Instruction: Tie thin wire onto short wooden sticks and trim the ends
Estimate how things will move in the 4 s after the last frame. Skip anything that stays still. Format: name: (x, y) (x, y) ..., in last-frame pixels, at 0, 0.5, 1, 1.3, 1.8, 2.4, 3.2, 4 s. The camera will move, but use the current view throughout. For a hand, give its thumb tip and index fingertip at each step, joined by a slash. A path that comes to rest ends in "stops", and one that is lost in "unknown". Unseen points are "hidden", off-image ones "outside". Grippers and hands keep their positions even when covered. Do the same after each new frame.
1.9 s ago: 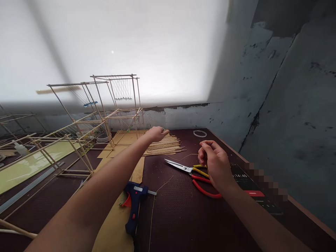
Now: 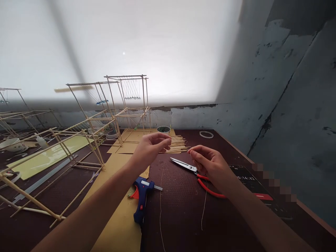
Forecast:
thin pale wire: (163, 170) (179, 167) (181, 166) (182, 167) (180, 173) (182, 176) (184, 177) (185, 177)
left hand: (174, 140)/(172, 141) (185, 164)/(184, 165) (185, 165)/(185, 168) (185, 166)/(185, 165) (183, 163)/(183, 165) (181, 163)/(181, 165) stops
right hand: (189, 151)/(189, 155) (186, 156)/(185, 155) (183, 159)/(182, 157) (182, 159)/(182, 163) (178, 166)/(176, 169) (177, 168)/(175, 165) (177, 168)/(175, 168) (177, 168)/(176, 169)

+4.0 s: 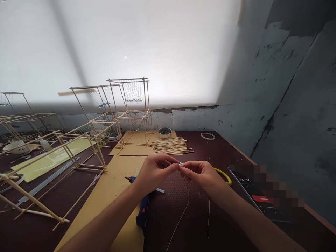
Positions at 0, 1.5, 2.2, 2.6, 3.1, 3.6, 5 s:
thin pale wire: (187, 180) (171, 168) (163, 162) (159, 153) (166, 167) (180, 167) (198, 147)
left hand: (181, 165)/(181, 165) (135, 133)/(135, 135) (122, 130)/(122, 132) (122, 132)/(124, 134) (160, 149)/(161, 147) (184, 167)/(184, 174) (163, 159)/(165, 166)
right hand: (179, 170)/(178, 172) (177, 174)/(179, 179) (178, 173)/(179, 178) (182, 166)/(182, 170) (186, 167)/(183, 170) (184, 166)/(181, 169) (224, 139)/(223, 140)

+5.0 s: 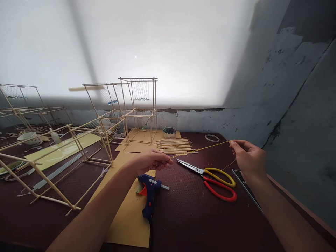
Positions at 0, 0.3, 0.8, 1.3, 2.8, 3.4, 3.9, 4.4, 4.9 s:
scissors with red and yellow handles: (204, 174) (204, 174) (204, 174) (204, 174) (204, 174) (206, 156) (187, 176) (190, 174) (191, 172)
thin pale wire: (205, 148) (204, 151) (190, 170) (186, 171) (171, 171) (163, 161) (160, 158) (173, 152) (175, 154)
left hand: (171, 157)/(172, 163) (176, 154)/(176, 154) (195, 161)/(193, 178) (192, 158)/(188, 170) (177, 158)/(170, 164) (165, 147)/(162, 155) (158, 143)/(157, 151) (170, 151)/(172, 161) (172, 153)/(177, 163)
right hand: (231, 141)/(229, 143) (220, 143)/(218, 145) (196, 160)/(194, 164) (194, 159)/(193, 164) (212, 182)/(214, 178) (205, 153)/(195, 166) (193, 168)/(187, 199) (198, 161)/(184, 197) (198, 163)/(190, 199)

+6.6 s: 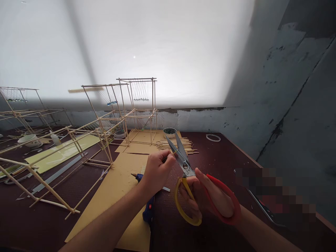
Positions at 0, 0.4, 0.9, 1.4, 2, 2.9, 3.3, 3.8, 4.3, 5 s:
scissors with red and yellow handles: (190, 174) (190, 174) (189, 174) (190, 174) (189, 175) (189, 175) (189, 175) (189, 175) (189, 174) (197, 165)
left hand: (172, 156)/(167, 166) (172, 155)/(167, 166) (173, 156)/(167, 166) (174, 158)/(168, 167) (174, 158)/(168, 167) (175, 160)/(170, 170) (175, 160)/(169, 169) (175, 160)/(170, 169) (175, 161)/(170, 170) (177, 164)/(170, 172)
right hand: (198, 164)/(190, 203) (197, 164)/(189, 202) (201, 165)/(187, 199) (200, 165)/(190, 198) (198, 166)/(190, 198) (196, 169)/(189, 199) (197, 168)/(190, 199) (196, 168)/(190, 198) (197, 168)/(188, 198) (202, 157)/(192, 184)

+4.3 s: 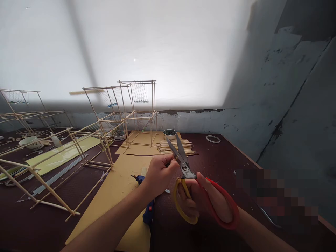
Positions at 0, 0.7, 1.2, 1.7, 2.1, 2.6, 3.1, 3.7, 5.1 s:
scissors with red and yellow handles: (188, 175) (196, 166) (200, 173) stops
thin pale wire: (177, 159) (178, 161) (168, 176) (172, 176) (181, 175) (193, 155) (170, 176) (177, 171) (195, 150)
left hand: (175, 163)/(169, 171) (177, 165)/(170, 174) (174, 158)/(166, 165) (179, 163)/(170, 170) (186, 173)/(178, 180) (178, 164)/(169, 169) (176, 162)/(167, 168) (182, 162)/(180, 174) (169, 155)/(166, 164)
right hand: (196, 170)/(188, 199) (201, 159)/(191, 185) (200, 178)/(202, 177) (192, 163)/(190, 162) (188, 170)/(184, 171) (212, 148)/(211, 150) (256, 143)/(258, 136) (193, 161)/(189, 159) (216, 145)/(216, 146)

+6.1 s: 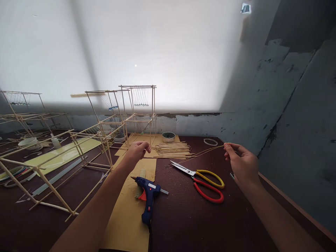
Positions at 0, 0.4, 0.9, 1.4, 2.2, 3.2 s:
thin pale wire: (198, 154) (195, 156) (195, 160) (198, 161) (198, 161) (202, 164)
left hand: (150, 144)/(148, 152) (156, 148)/(156, 149) (167, 147)/(170, 145) (175, 145)/(174, 148) (190, 155)/(188, 156) (176, 141)/(175, 142)
right hand: (224, 143)/(224, 145) (214, 146)/(214, 147) (212, 150)/(211, 150) (210, 153)/(208, 153) (211, 151)/(209, 152) (212, 150)/(211, 147)

